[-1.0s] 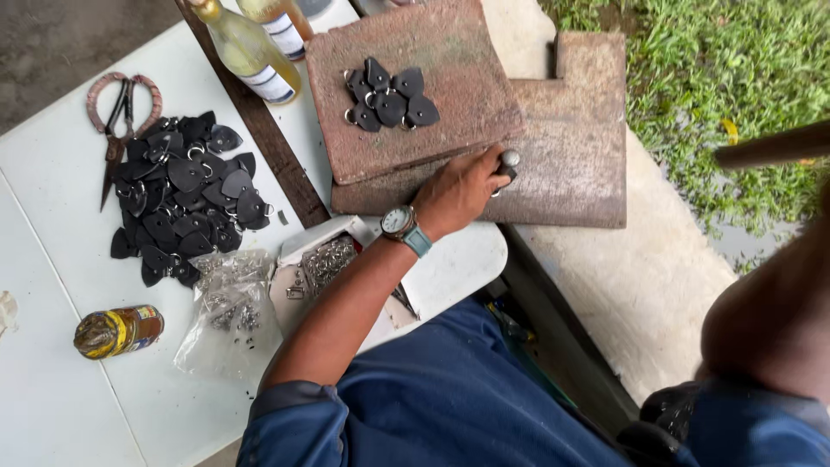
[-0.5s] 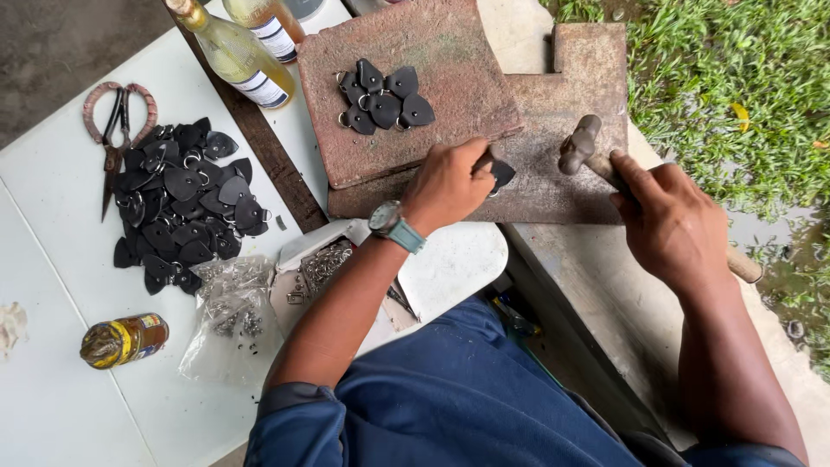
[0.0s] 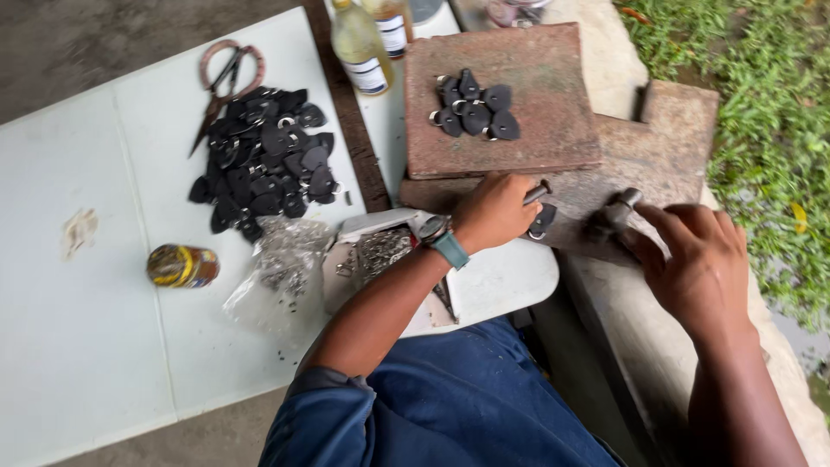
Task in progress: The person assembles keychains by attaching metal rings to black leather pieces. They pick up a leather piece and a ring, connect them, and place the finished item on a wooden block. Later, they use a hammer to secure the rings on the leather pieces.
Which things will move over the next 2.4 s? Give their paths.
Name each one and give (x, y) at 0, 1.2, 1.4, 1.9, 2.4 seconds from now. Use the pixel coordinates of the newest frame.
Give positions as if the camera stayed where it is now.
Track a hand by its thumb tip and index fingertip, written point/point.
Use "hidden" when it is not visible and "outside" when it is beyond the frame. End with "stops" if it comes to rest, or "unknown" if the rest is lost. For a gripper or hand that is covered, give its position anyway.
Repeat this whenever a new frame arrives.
wooden-handled hammer: (655, 249) (685, 284) stops
metal rivet punch: (533, 195) (568, 187) (563, 180) (536, 183) (538, 172)
black leather piece with ring: (449, 122) (574, 208) (574, 211) (561, 204) (565, 199)
left hand: (540, 202)/(527, 196) (571, 200)/(557, 196) (564, 189)/(553, 196) (542, 201)/(524, 192) (551, 187)/(545, 177)
right hand: (627, 234)/(640, 212) (569, 238)/(577, 228) (558, 238)/(560, 226) (568, 229)/(570, 217) (558, 230)/(572, 211)

